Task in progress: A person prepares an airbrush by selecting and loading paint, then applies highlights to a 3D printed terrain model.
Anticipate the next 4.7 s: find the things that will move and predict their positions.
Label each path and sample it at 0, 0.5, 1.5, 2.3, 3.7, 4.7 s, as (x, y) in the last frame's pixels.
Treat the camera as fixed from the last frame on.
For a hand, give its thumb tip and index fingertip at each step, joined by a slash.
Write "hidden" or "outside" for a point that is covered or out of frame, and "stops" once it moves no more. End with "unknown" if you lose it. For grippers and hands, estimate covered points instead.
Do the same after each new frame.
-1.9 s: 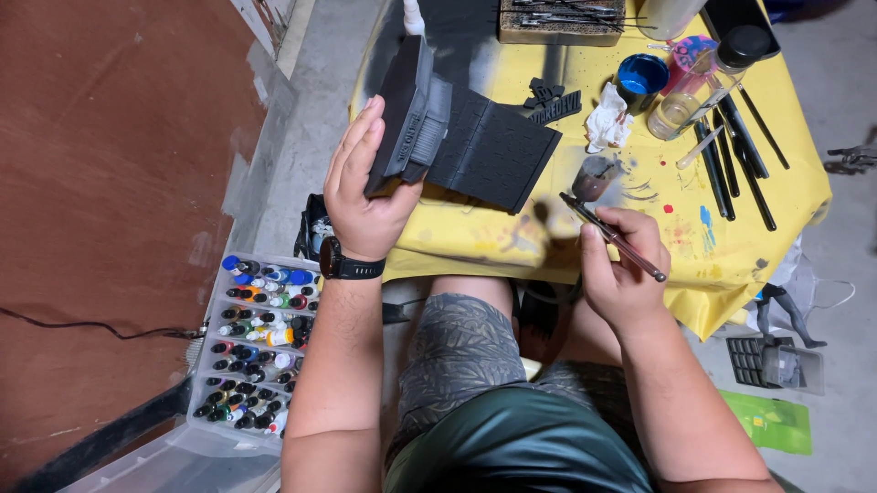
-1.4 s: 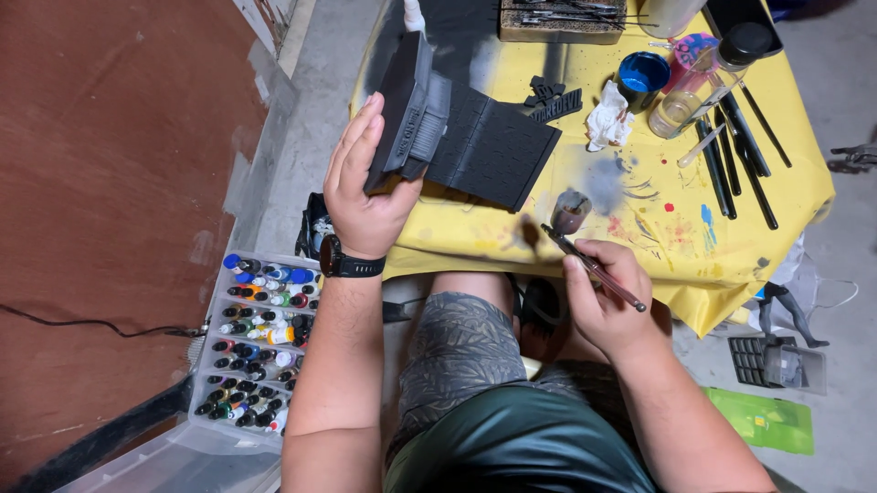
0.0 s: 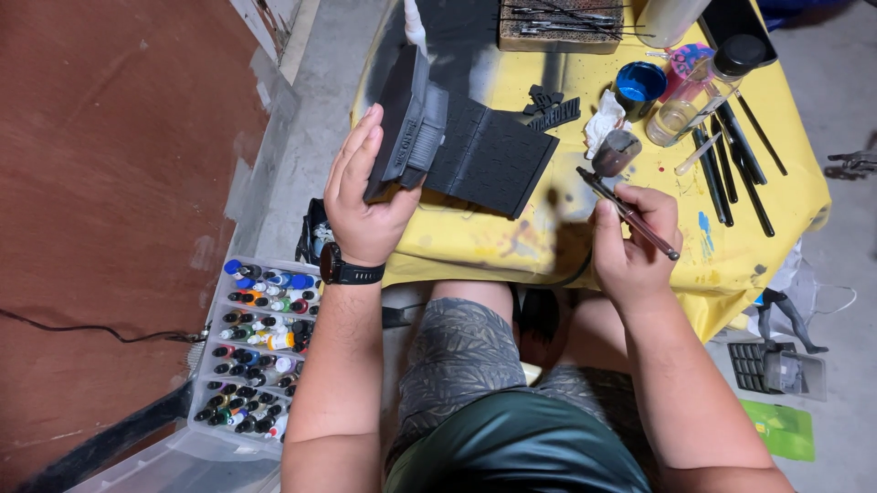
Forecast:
dark gray 3D printed wall and base model: (448, 144) (449, 143) (448, 140) (448, 140) (473, 119) (471, 120)
red-handled airbrush with paint cup: (622, 210) (617, 214) (587, 271) (630, 224) (619, 227) (599, 240)
left hand: (421, 163)/(381, 127) (420, 163)/(381, 127) (420, 160)/(382, 126) (421, 161)/(382, 125) (439, 119)/(451, 58) (431, 123)/(445, 59)
right hand: (614, 202)/(629, 190) (608, 204)/(623, 194) (572, 267)/(583, 255) (622, 214)/(638, 198) (605, 224)/(622, 210) (585, 240)/(603, 227)

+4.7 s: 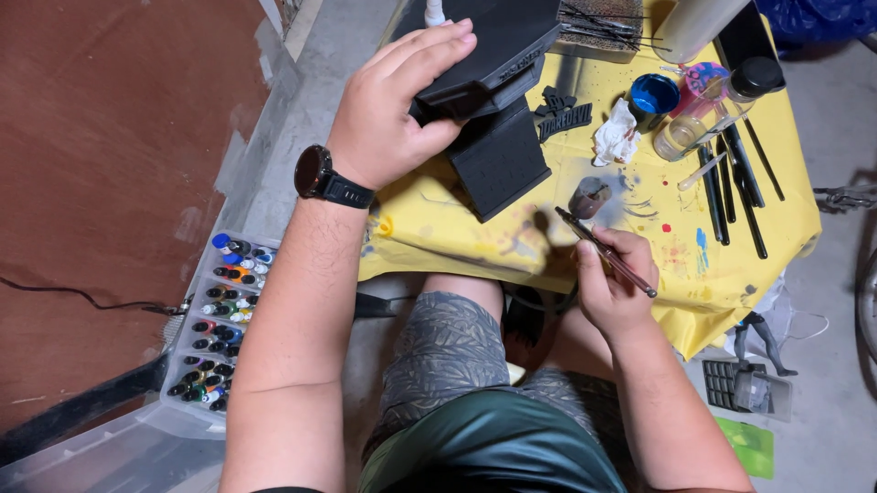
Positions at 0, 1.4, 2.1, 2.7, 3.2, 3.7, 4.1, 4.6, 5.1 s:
dark gray 3D printed wall and base model: (489, 112) (488, 112) (488, 110) (486, 111) (482, 113) (464, 125) (458, 144) (455, 170) (463, 173)
red-handled airbrush with paint cup: (600, 246) (604, 250) (597, 255) (563, 281) (620, 252) (631, 252) (637, 256) (634, 259) (645, 257)
left hand: (448, 111)/(472, 46) (451, 109)/(472, 46) (457, 106)/(470, 45) (456, 105)/(469, 46) (440, 118)/(450, 45) (428, 117)/(405, 51) (419, 137)/(382, 101) (417, 177)/(372, 148) (408, 212)/(371, 108)
right hand: (586, 246)/(605, 234) (589, 249)/(607, 237) (584, 254)/(601, 243) (548, 280)/(564, 266) (606, 247)/(620, 225) (614, 243)/(622, 226) (624, 248)/(633, 228) (621, 251)/(629, 233) (632, 253)/(643, 235)

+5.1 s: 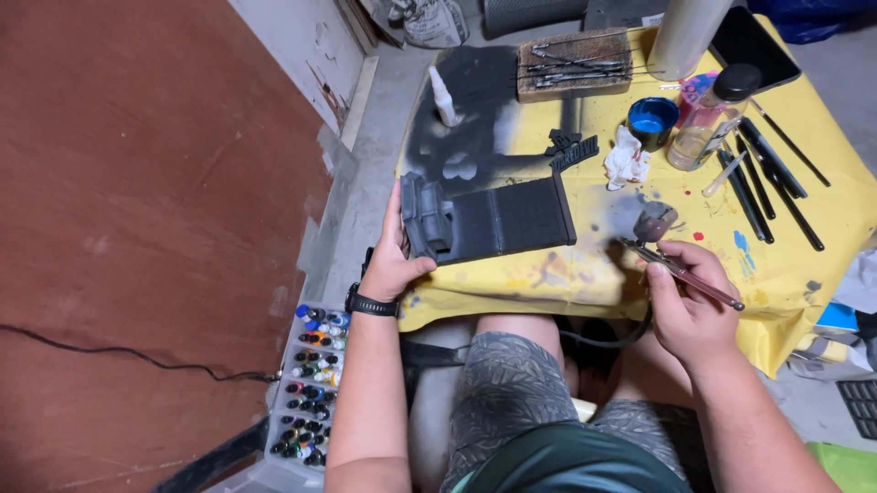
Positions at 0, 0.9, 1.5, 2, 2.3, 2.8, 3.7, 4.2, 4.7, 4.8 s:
dark gray 3D printed wall and base model: (480, 222) (498, 237) (510, 253) (489, 240) (487, 214) (486, 210) (483, 221) stops
red-handled airbrush with paint cup: (671, 268) (692, 268) (701, 266) (694, 245) (671, 217) (596, 157) (541, 158) stops
left hand: (435, 262)/(398, 184) (424, 253)/(423, 194) (452, 279)/(462, 229) (472, 309)/(478, 295) (485, 283)/(489, 266) (494, 281)/(500, 261) (493, 289)/(491, 266) stops
right hand: (656, 266)/(665, 248) (672, 265)/(681, 247) (682, 262)/(690, 244) (675, 239)/(686, 224) (653, 212)/(665, 192) (578, 153)/(588, 130) (525, 155)/(530, 137) (528, 155)/(537, 140) stops

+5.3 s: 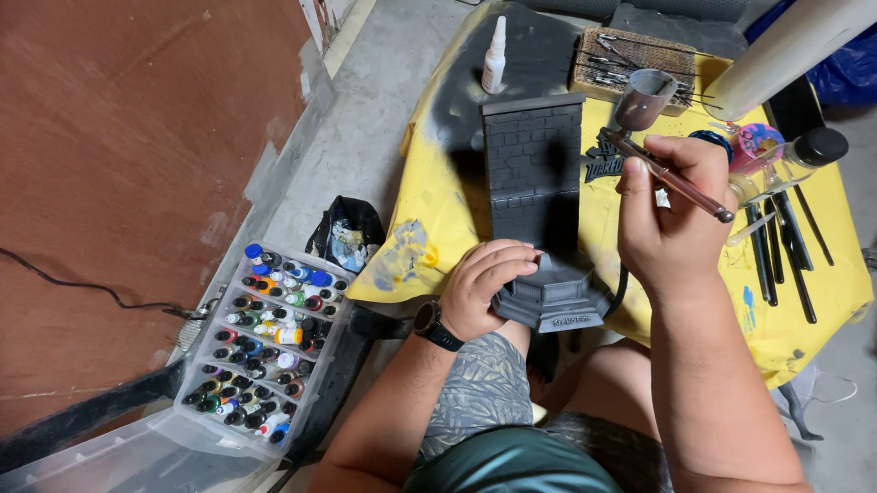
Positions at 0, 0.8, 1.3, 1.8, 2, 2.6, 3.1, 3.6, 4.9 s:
dark gray 3D printed wall and base model: (537, 212) (538, 212) (540, 213) (519, 193) (528, 200) (555, 191) (547, 195) stops
red-handled airbrush with paint cup: (659, 170) (657, 171) (662, 178) (727, 242) (712, 267) (678, 204) (649, 171) (637, 172) (637, 177)
left hand: (523, 287)/(536, 267) (523, 287)/(535, 267) (525, 288)/(537, 267) (520, 272)/(541, 254) (537, 276)/(555, 262) (580, 287)/(589, 266) (566, 284)/(579, 263) (560, 284)/(578, 263) (556, 284)/(576, 262)
right hand: (639, 159)/(660, 147) (639, 160)/(658, 148) (641, 169)/(662, 154) (702, 232)/(726, 208) (686, 256)/(708, 228) (654, 191)/(671, 166) (626, 160)/(640, 136) (615, 163)/(635, 146) (616, 167)/(637, 155)

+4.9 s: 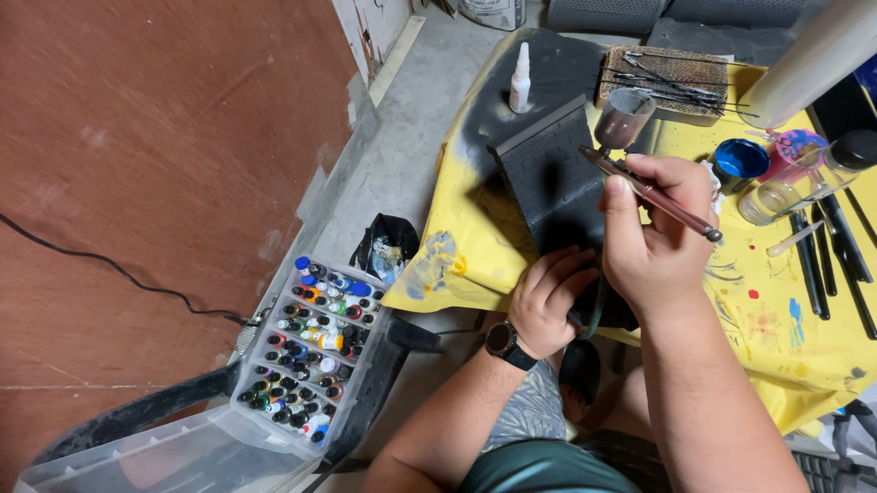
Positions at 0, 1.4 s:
red-handled airbrush with paint cup: (640, 186) (623, 200)
left hand: (576, 293)/(594, 271) (585, 314)/(595, 268)
right hand: (620, 178)/(639, 166) (604, 190)/(620, 173)

